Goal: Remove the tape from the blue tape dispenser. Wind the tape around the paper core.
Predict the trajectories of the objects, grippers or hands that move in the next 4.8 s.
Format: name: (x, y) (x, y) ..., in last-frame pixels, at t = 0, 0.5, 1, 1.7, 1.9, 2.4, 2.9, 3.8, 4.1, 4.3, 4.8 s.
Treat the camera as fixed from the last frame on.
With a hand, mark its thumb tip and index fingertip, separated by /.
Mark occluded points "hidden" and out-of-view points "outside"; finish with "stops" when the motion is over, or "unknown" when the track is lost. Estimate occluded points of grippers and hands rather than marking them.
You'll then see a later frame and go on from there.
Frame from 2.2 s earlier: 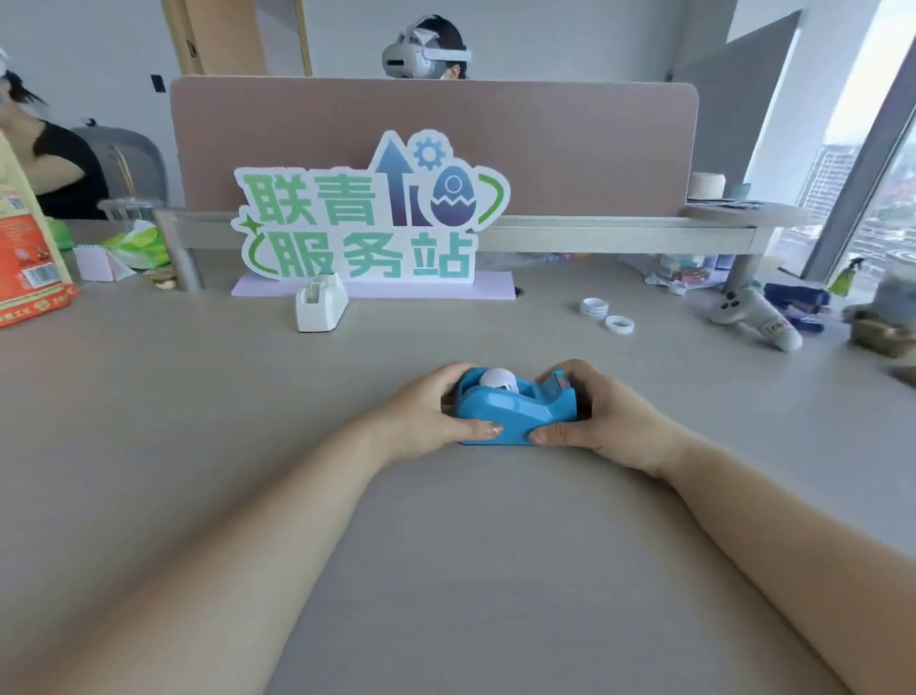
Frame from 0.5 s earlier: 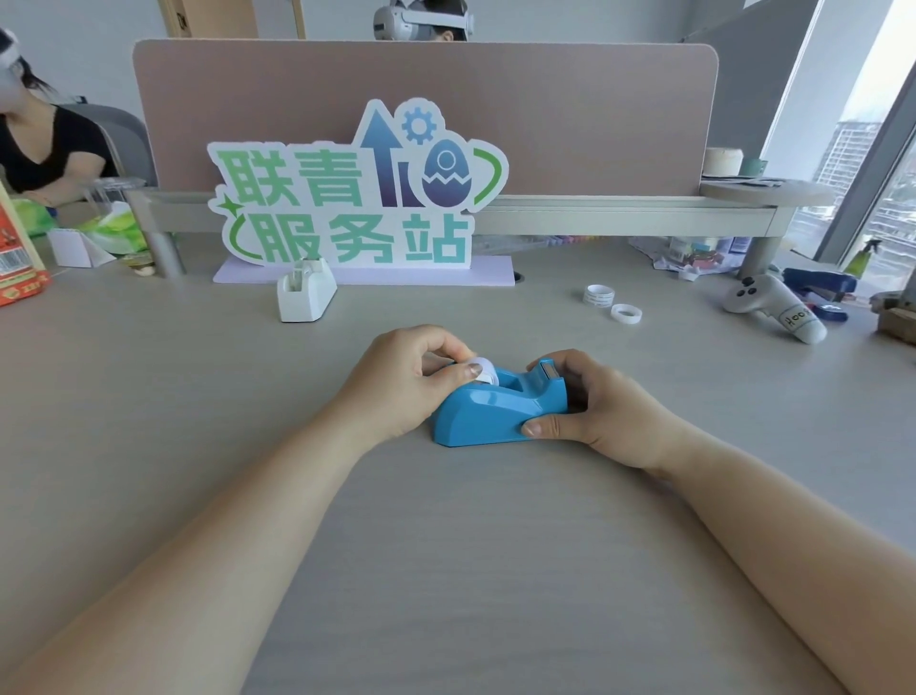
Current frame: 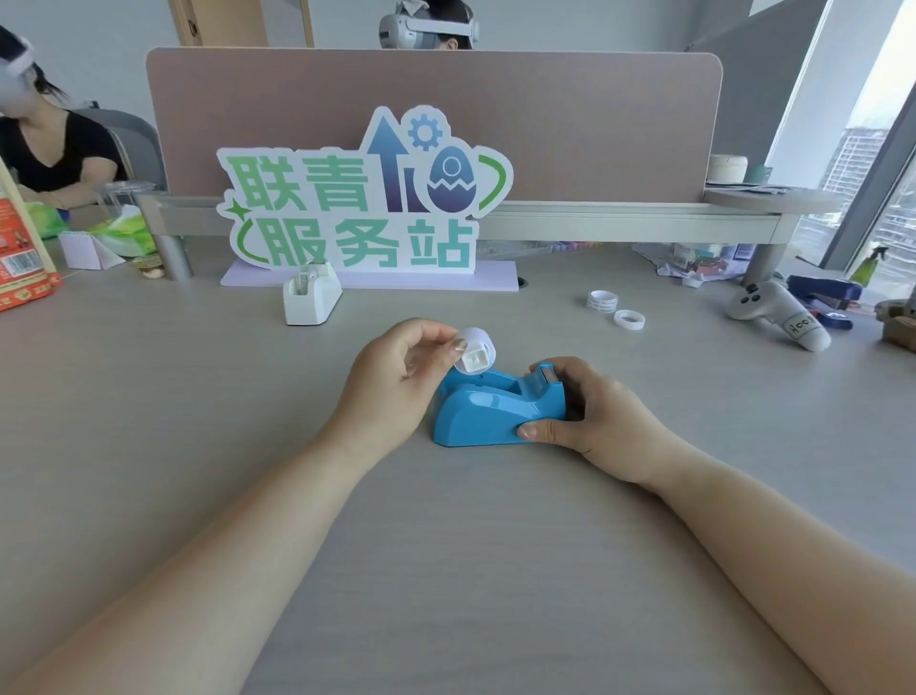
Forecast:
wide white paper core: (474, 351) (512, 346) (504, 346) (631, 429) (651, 380) (677, 330) (669, 320) stops
small white plastic spindle: (474, 358) (518, 353) (521, 353) (709, 365) (716, 350) (704, 313) (707, 309) (675, 319) (665, 337) (670, 336) (677, 331)
clear tape roll with printed core: (603, 301) (603, 301) (603, 301) (603, 301) (603, 301) (603, 301) (603, 301) (599, 310) (598, 313) (579, 300) (626, 314)
thin white tape roll: (630, 320) (630, 320) (630, 320) (630, 320) (630, 320) (630, 320) (630, 320) (632, 314) (649, 314) stops
left hand: (463, 340)/(467, 338) (508, 343)/(503, 344) (506, 350)/(492, 352) (643, 432)/(611, 423) (644, 375)/(631, 374) (674, 321)/(676, 327) (627, 311)/(611, 287) (603, 313)/(588, 298) (609, 313)/(591, 286) (590, 297)/(571, 279) (636, 311)/(618, 299)
right hand: (520, 431)/(528, 373) (509, 358)/(529, 338) (517, 358)/(526, 343) (700, 364)/(709, 367) (709, 352)/(716, 356) (709, 307)/(710, 313) (713, 301)/(712, 308) (679, 321)/(674, 322) (669, 331)/(662, 335) (675, 329)/(669, 326) (681, 322)/(678, 323)

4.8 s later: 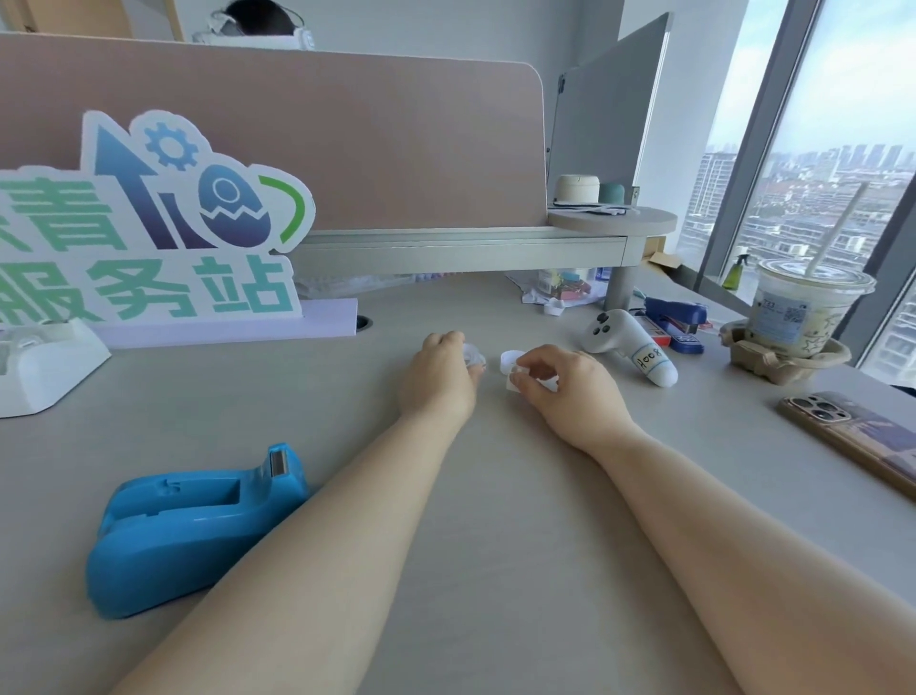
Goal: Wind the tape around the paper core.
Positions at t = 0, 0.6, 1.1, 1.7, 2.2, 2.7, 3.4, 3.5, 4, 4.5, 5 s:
small white plastic spindle: (515, 378) (512, 394) (436, 480) (435, 491) (438, 513) (415, 517) (420, 518) (422, 516) (419, 516) stops
clear tape roll with printed core: (471, 357) (451, 446) (392, 488) (412, 492) (403, 496) (410, 518) (416, 508) (419, 499) (387, 500) (396, 515) (408, 534)
left hand: (474, 356)/(457, 340) (471, 455)/(454, 401) (417, 519)/(383, 464) (436, 526)/(406, 464) (433, 524)/(400, 464) (439, 552)/(416, 446) (415, 512)/(418, 493) (414, 511)/(408, 482) (410, 513)/(403, 473) (419, 529)/(410, 490) (394, 556)/(415, 499)
right hand: (517, 368)/(517, 368) (510, 397)/(514, 396) (447, 483)/(437, 461) (442, 491)/(430, 476) (448, 469)/(409, 483) (406, 520)/(426, 513) (423, 529)/(419, 498) (427, 519)/(418, 488) (415, 518)/(422, 468) (448, 491)/(429, 481) (433, 498)/(419, 515)

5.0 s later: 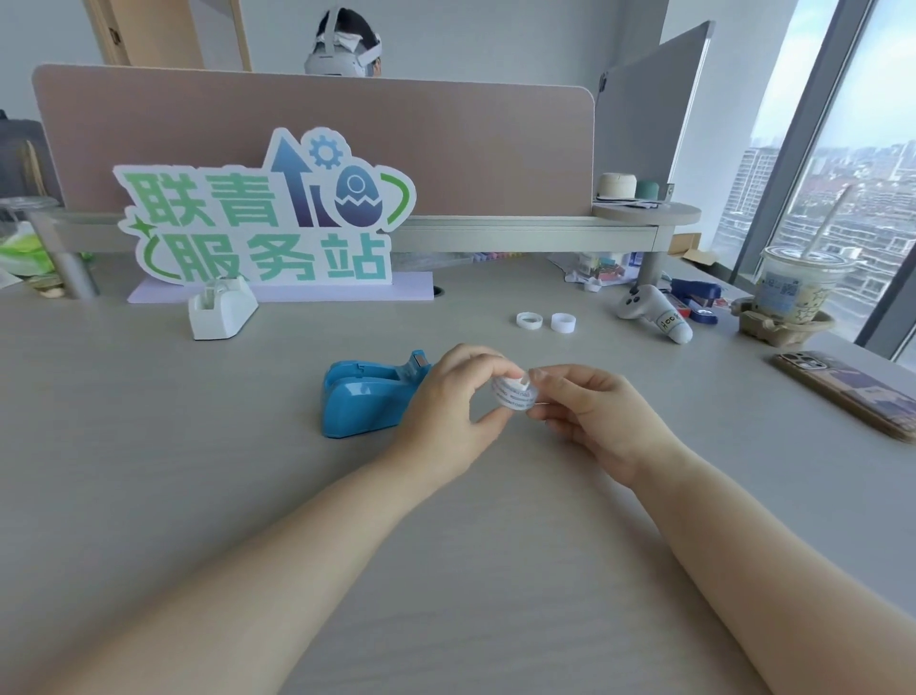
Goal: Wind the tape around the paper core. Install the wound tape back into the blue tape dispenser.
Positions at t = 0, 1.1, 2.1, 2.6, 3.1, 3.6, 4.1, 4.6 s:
small white plastic spindle: (517, 383) (353, 351) hidden hidden hidden hidden hidden hidden
clear tape roll with printed core: (515, 391) (350, 347) (339, 365) (346, 365) stops
left hand: (505, 405)/(519, 372) (356, 411)/(356, 373) (358, 404)/(357, 367) (359, 407)/(357, 368) (351, 391)/(362, 344) (344, 383)/(355, 347) (348, 386)/(356, 351) (352, 383)/(357, 348)
right hand: (529, 373)/(520, 383) (359, 334)/(358, 320) (357, 358)/(353, 353) (371, 357)/(362, 360) (402, 338)/(376, 340) (393, 352)/(369, 349) (369, 366)/(364, 354) (361, 360)/(358, 354)

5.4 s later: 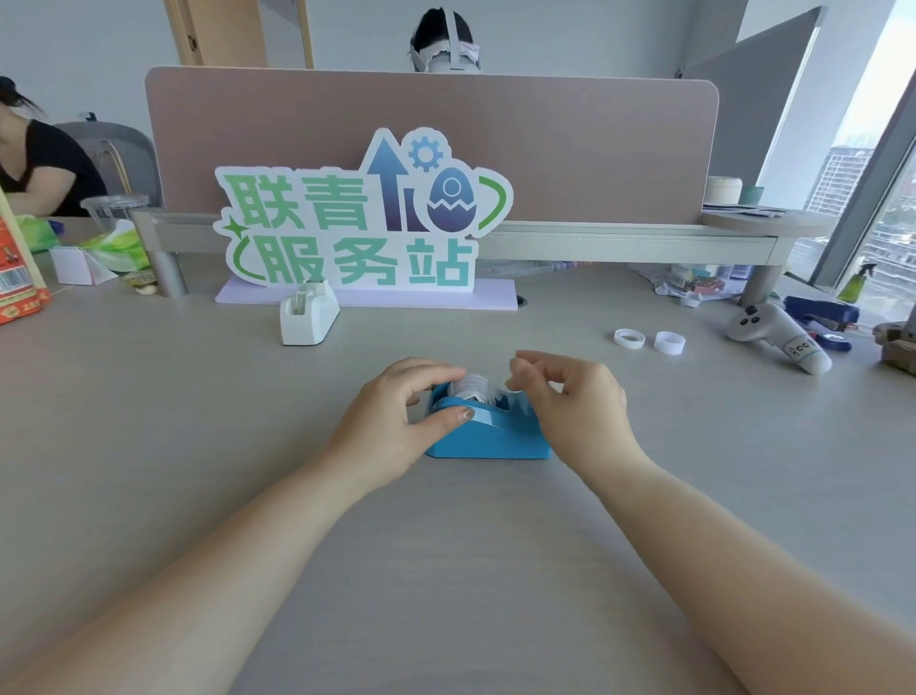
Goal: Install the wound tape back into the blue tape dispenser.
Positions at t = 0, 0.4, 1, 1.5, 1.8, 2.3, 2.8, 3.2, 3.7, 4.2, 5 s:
left hand: (467, 408)/(471, 368) (470, 408)/(473, 371) (467, 411)/(458, 352) (464, 407)/(461, 357) stops
right hand: (518, 358)/(510, 386) (479, 383)/(474, 399) (507, 373)/(505, 399) (589, 372)/(592, 390) (595, 387)/(597, 403) (592, 406)/(610, 426) (605, 365)/(631, 387) (606, 386)/(629, 407) (572, 417)/(582, 442) (521, 455)/(549, 372) (495, 469)/(510, 409)

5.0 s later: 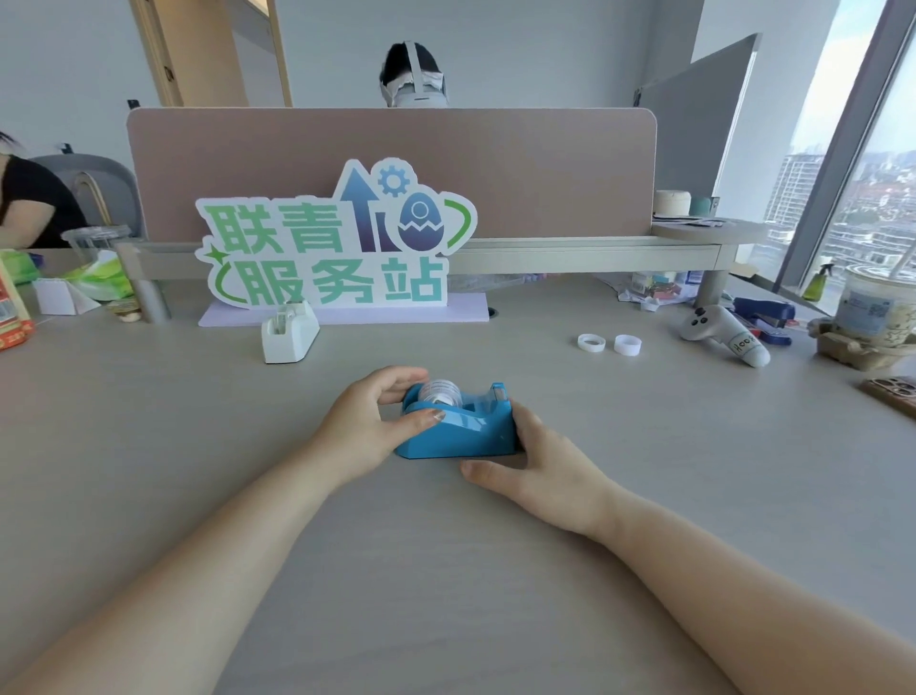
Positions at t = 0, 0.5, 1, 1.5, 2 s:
blue tape dispenser: (459, 426) (462, 425) (424, 424) (343, 354) (328, 334)
clear tape roll with printed core: (439, 394) (441, 394) (423, 409) (342, 343) (329, 322)
left hand: (438, 414)/(430, 371) (445, 413)/(428, 373) (378, 446)/(380, 422) (292, 365)/(264, 353) (289, 346)/(270, 323)
right hand: (460, 463)/(476, 411) (469, 454)/(490, 418) (400, 465)/(438, 432) (331, 380)/(362, 359) (319, 353)/(346, 341)

